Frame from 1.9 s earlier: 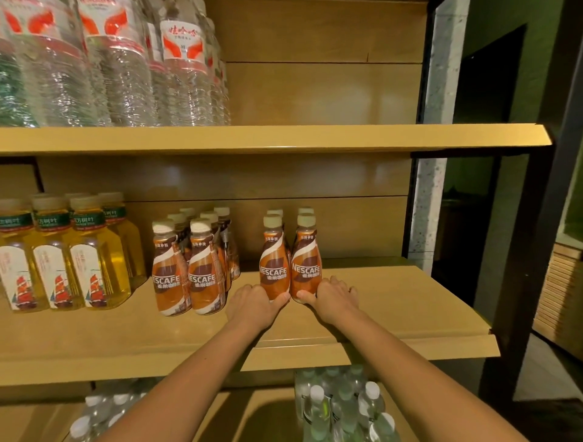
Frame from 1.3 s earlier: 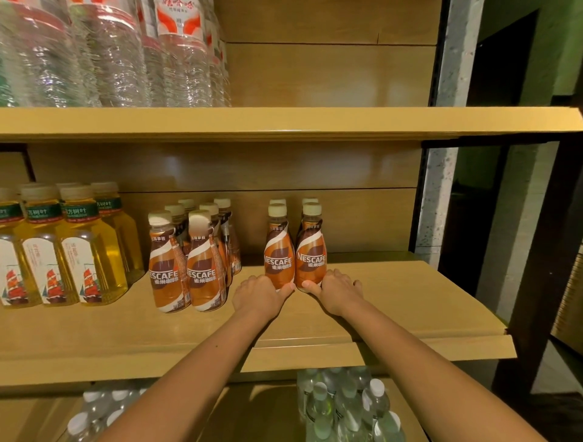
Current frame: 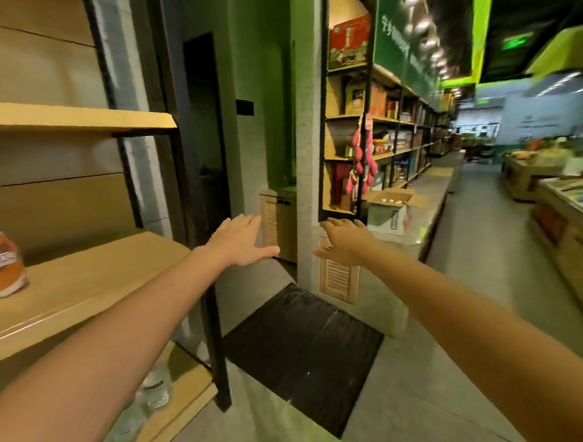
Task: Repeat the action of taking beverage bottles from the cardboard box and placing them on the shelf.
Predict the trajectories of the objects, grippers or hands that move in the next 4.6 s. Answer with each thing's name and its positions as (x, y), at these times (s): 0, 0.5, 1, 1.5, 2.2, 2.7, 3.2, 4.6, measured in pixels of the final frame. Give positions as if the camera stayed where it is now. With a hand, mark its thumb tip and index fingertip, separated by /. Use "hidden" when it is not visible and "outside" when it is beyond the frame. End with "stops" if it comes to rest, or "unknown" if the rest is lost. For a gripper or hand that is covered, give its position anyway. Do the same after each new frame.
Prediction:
left hand: (291, 245)/(272, 211) (504, 229)/(481, 204) (527, 211)/(506, 198) (498, 185)/(486, 175) (445, 176)/(433, 171) (414, 182)/(405, 177) (404, 197)/(395, 191) (397, 213)/(393, 211)
right hand: (320, 246)/(329, 219) (535, 240)/(546, 220) (547, 218)/(559, 206) (509, 187)/(517, 180) (450, 180)/(449, 172) (415, 184)/(412, 183) (404, 198)/(396, 195) (396, 212)/(391, 213)

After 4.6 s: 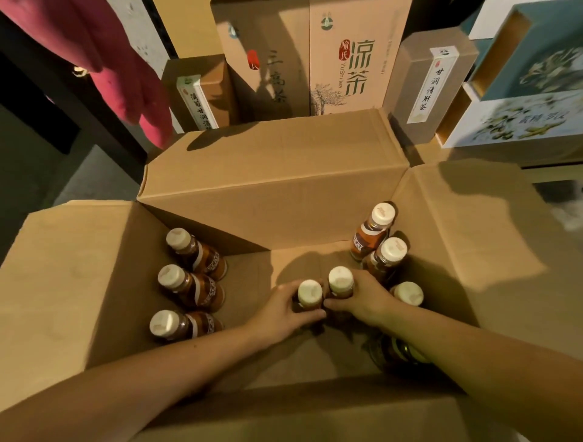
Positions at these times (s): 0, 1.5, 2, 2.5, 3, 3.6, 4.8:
brown Nescafe coffee bottle: (308, 301) hidden hidden hidden hidden hidden outside
brown Nescafe coffee bottle: (340, 292) hidden hidden hidden hidden hidden outside

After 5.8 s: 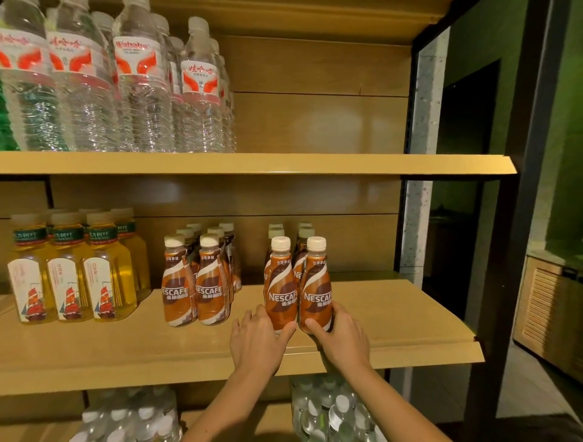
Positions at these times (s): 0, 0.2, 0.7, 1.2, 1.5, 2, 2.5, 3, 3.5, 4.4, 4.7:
brown Nescafe coffee bottle: (281, 287) (279, 285) (276, 280) (277, 278) (270, 277) hidden hidden hidden hidden hidden hidden
brown Nescafe coffee bottle: (315, 287) (312, 285) (306, 279) (306, 278) (304, 274) hidden hidden hidden hidden hidden hidden
left hand: (294, 317)/(267, 310) (292, 316)/(267, 315) (289, 309)/(260, 307) (290, 308)/(259, 300) (348, 316)/(322, 268) outside unknown
right hand: (303, 315)/(319, 306) (302, 313)/(317, 312) (295, 307)/(314, 312) (299, 307)/(329, 293) (366, 320)/(388, 282) unknown

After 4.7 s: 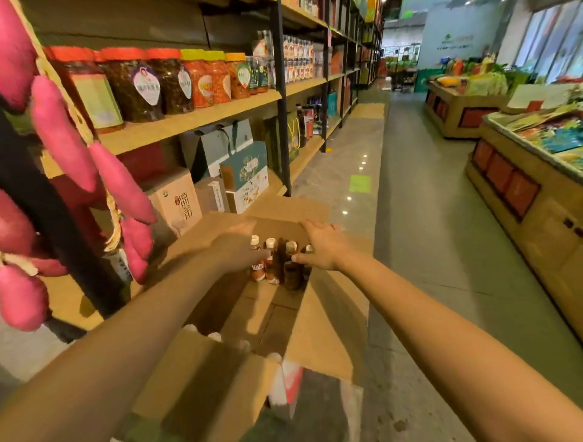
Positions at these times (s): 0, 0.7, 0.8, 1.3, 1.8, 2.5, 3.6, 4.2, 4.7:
brown Nescafe coffee bottle: (257, 258) (253, 247) (254, 247) (257, 252) (245, 236) (204, 187) hidden hidden hidden
brown Nescafe coffee bottle: (271, 260) (270, 250) (271, 251) (275, 253) (267, 236) (253, 175) hidden hidden hidden
left hand: (270, 247)/(261, 229) (259, 252)/(247, 236) (259, 250)/(248, 236) (264, 251)/(256, 244) (255, 234)/(248, 229) (215, 158)/(200, 148) unknown
right hand: (290, 253)/(299, 218) (263, 253)/(277, 239) (264, 251)/(278, 239) (266, 252)/(276, 245) (258, 233)/(268, 225) (233, 154)/(234, 143) unknown

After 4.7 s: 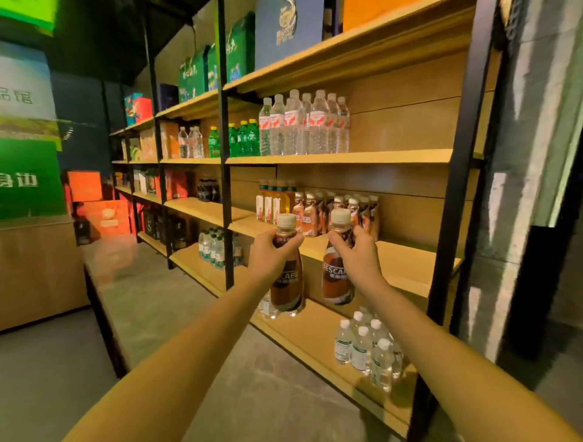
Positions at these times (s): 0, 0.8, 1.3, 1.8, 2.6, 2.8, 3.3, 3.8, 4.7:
brown Nescafe coffee bottle: (286, 264) (357, 229) (372, 229) (378, 233) (403, 228) (400, 226) (360, 204) hidden hidden
brown Nescafe coffee bottle: (339, 258) (376, 233) (388, 231) (399, 237) (422, 231) (419, 230) (405, 230) (405, 230) hidden
left hand: (305, 235)/(300, 235) (369, 214)/(370, 212) (384, 215)/(382, 215) (378, 255)/(376, 246) (404, 248)/(395, 246) (399, 246)/(389, 237) (373, 228)/(378, 210) (566, 380)/outside unknown
right hand: (330, 230)/(335, 225) (378, 217)/(382, 212) (390, 217)/(392, 212) (384, 251)/(402, 249) (412, 246)/(428, 250) (409, 245)/(434, 246) (380, 231)/(404, 214) outside unknown

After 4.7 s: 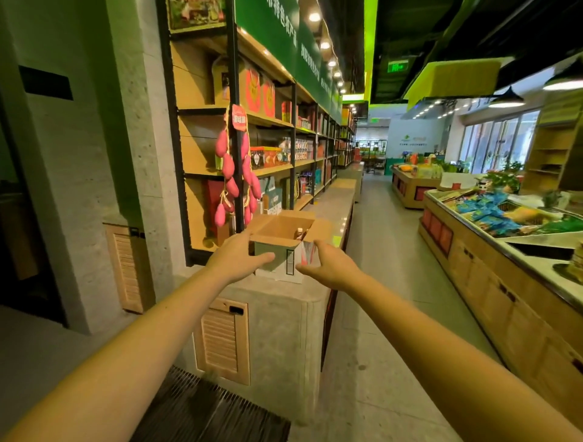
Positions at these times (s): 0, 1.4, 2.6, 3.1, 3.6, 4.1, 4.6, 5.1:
brown Nescafe coffee bottle: hidden (295, 225) (290, 232) (283, 196) (278, 175) (254, 185) hidden hidden
brown Nescafe coffee bottle: hidden (303, 223) (306, 234) (293, 196) (285, 173) (256, 179) (309, 358) hidden
left hand: (277, 254)/(266, 232) (294, 222)/(288, 220) (294, 230)/(292, 230) (287, 192)/(285, 191) (278, 166)/(274, 166) (246, 170)/(236, 174) unknown
right hand: (293, 265)/(304, 242) (299, 221)/(306, 221) (302, 231)/(309, 232) (290, 191)/(292, 190) (279, 163)/(280, 162) (247, 163)/(243, 165) (350, 289)/(276, 315) unknown

